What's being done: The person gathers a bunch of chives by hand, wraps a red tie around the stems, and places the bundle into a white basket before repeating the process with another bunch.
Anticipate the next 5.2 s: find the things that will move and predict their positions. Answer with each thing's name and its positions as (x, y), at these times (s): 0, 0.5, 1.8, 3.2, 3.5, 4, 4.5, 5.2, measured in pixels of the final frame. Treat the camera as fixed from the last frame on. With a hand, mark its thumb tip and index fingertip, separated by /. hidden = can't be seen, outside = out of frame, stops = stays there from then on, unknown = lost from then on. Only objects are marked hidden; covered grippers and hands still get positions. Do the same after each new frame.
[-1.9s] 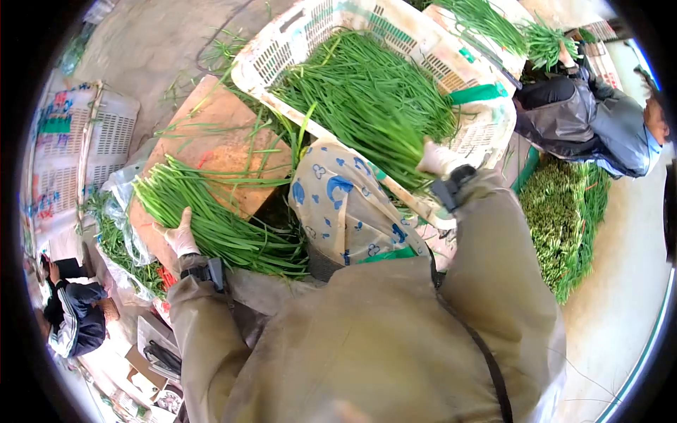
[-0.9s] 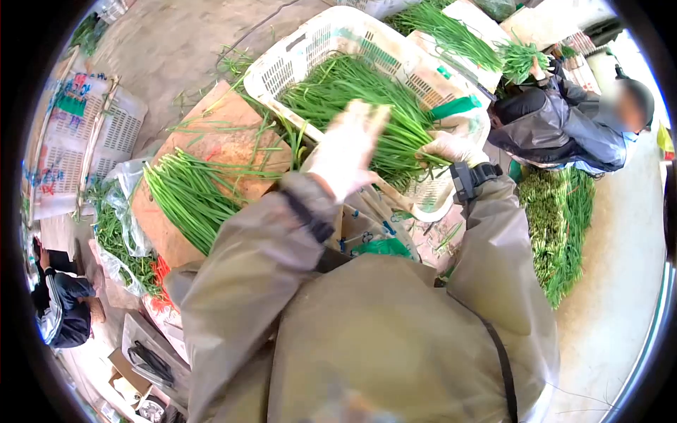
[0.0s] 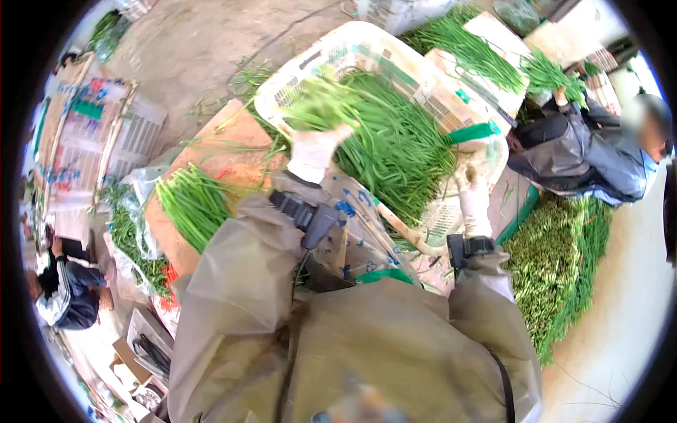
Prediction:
handful of green chives: (336, 118) (238, 182) (199, 264) (223, 346) (224, 334) (229, 350) (231, 346) (235, 346)
left hand: (352, 122)/(342, 98) (215, 170)/(232, 154) (234, 309)/(228, 295) (241, 371)/(224, 357) (240, 371)/(223, 355) (253, 382)/(230, 361) (253, 382)/(230, 363) (259, 383)/(237, 361)
right hand: (457, 172)/(467, 161) (284, 237)/(281, 176) (187, 232)/(208, 194) (230, 328)/(245, 302) (249, 316)/(260, 282) (241, 330)/(236, 292) (270, 250)/(282, 235) (242, 295)/(249, 279)

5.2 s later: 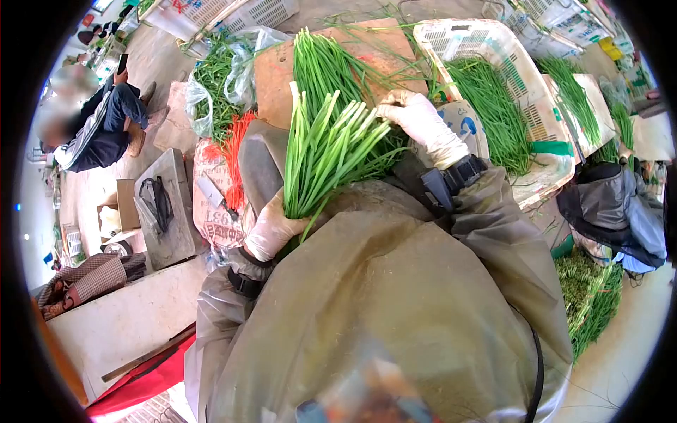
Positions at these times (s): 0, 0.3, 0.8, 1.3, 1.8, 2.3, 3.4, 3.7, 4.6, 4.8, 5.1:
handful of green chives: (324, 157) (319, 154) (313, 163) (311, 164) (322, 162) (318, 186) (307, 186) (271, 151) (325, 149) (346, 158) (357, 164)
left hand: (317, 213)/(305, 181) (313, 213)/(304, 182) (312, 220)/(310, 196) (315, 221)/(309, 190) (320, 222)/(313, 188) (297, 221)/(290, 185) (272, 213)/(276, 173) (277, 223)/(274, 202) (330, 210)/(326, 182) (345, 233)/(350, 186) (343, 236)/(359, 206)
right hand: (378, 107)/(382, 107) (382, 103)/(386, 106) (388, 109)/(383, 117) (340, 133)/(342, 140) (378, 110)/(373, 105) (398, 101)/(400, 86) (418, 117)/(426, 105) (405, 76)/(398, 79) (363, 80)/(349, 70) (365, 86)/(337, 79) (371, 102)/(335, 99)

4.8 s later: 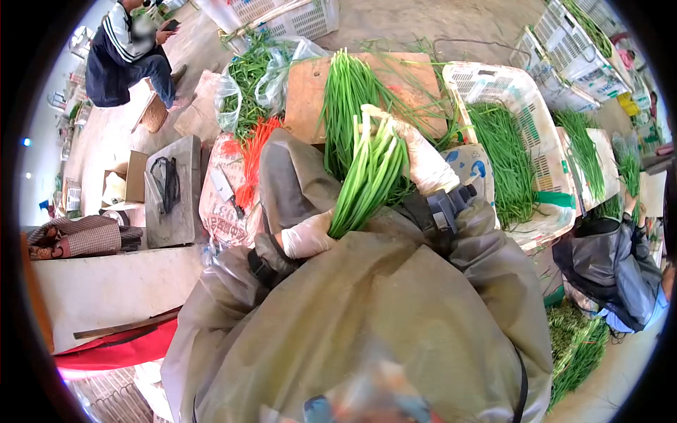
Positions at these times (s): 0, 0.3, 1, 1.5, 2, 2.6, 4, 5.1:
handful of green chives: (366, 178) (376, 185) (390, 185) (472, 67) (361, 181) (268, 113) hidden hidden
left hand: (352, 246)/(363, 205) (349, 250)/(367, 226) (365, 193)/(374, 168) (273, 120)/(270, 88) (375, 114)/(398, 104) (141, 82)/(154, 75) (360, 102)/(330, 94) (316, 88)/(313, 89)
right hand: (397, 117)/(371, 105) (401, 132)/(367, 123) (410, 124)/(398, 121) (449, 7)/(454, 4) (330, 81)/(329, 68) (478, 75)/(466, 69) (359, 82)/(379, 73) (341, 94)/(372, 73)

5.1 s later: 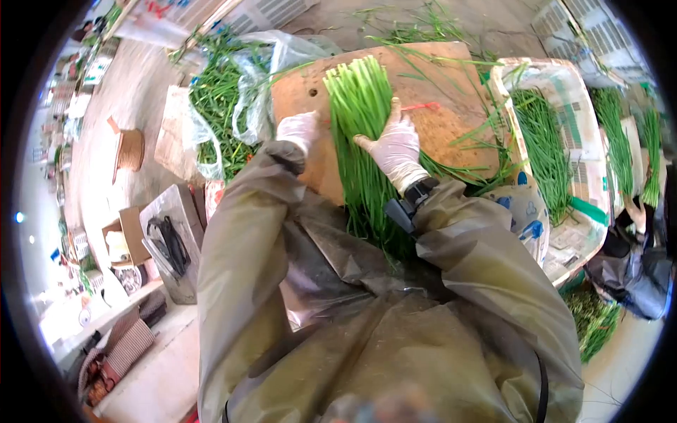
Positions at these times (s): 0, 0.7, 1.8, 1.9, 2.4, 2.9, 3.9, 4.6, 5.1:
large bundle of chives: (363, 143) (369, 163) (392, 162) (391, 168) (376, 170) (371, 173) (372, 172) (368, 167) (363, 169)
red tie: (415, 107) (381, 115) (405, 107) (402, 108) (385, 115) (366, 112) (372, 106) hidden hidden
left hand: (318, 121)/(313, 119) (373, 109)/(374, 104) (399, 101)/(401, 95) (399, 101)/(407, 93) (368, 111)/(370, 106) (358, 114)/(361, 104) (366, 107)/(366, 100) (374, 116)/(367, 94) (360, 121)/(352, 93)
right hand: (361, 136)/(403, 96) (360, 138)/(402, 97) (408, 108)/(411, 101) (399, 106)/(402, 103) (403, 115)/(400, 103) (374, 101)/(378, 99) (373, 109)/(373, 109) (367, 102)/(367, 100) (340, 117)/(342, 113)

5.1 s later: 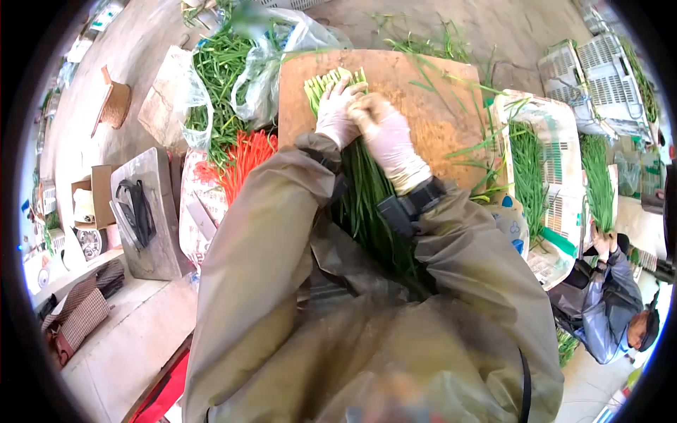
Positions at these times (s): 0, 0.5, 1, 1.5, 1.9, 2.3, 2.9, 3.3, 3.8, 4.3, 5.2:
large bundle of chives: (362, 164) (367, 147) (502, 245) (484, 195) (406, 117) (374, 155) (386, 139) (402, 134) (405, 135) (382, 121) (380, 132)
red tie: hidden (361, 120) (394, 151) (380, 73) (370, 32) (419, 129) (424, 133) (417, 131) (421, 129) (412, 116) (413, 128)
left hand: (368, 116)/(366, 88) (363, 144)/(345, 135) (446, 192)/(500, 190) (433, 161)/(466, 158) (415, 158)/(410, 125) (326, 161)/(322, 139) (423, 128)/(424, 110) (420, 98)/(403, 88) (416, 107)/(400, 94) (414, 130)/(391, 86) (416, 140)/(409, 107)
right hand: (357, 106)/(359, 104) (367, 182)/(379, 145) (491, 173)/(483, 171) (425, 125)/(428, 130) (430, 170)/(422, 154) (362, 234)/(364, 231) (424, 156)/(428, 153) (424, 146)/(422, 144) (436, 148)/(434, 147) (442, 118)/(435, 126) (490, 109)/(490, 110)

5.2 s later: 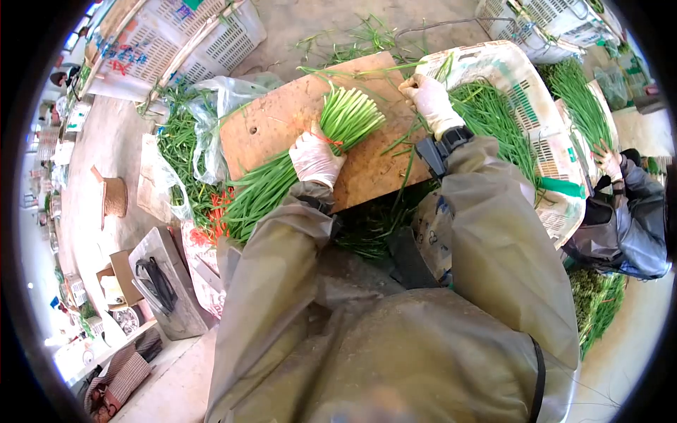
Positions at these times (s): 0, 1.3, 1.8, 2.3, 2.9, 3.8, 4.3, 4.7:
large bundle of chives: (301, 159) (314, 317) (216, 305) (203, 337) (235, 337) (265, 353) (254, 346) (215, 365)
red tie: (331, 142) (350, 348) (262, 302) (230, 329) (295, 337) (296, 360) (286, 351) (252, 364)
left hand: (340, 151)/(318, 125) (270, 306)/(290, 276) (189, 318)/(194, 289) (175, 357)/(168, 328) (204, 349)/(202, 317) (211, 367)/(234, 334) (212, 368)/(211, 331) (190, 390)/(178, 349)
right hand: (400, 86)/(404, 87) (323, 366)/(321, 295) (408, 374)/(398, 369) (390, 381)/(396, 367) (346, 376)/(351, 316) outside/(379, 409) (373, 400)/(373, 397) outside/(395, 422)

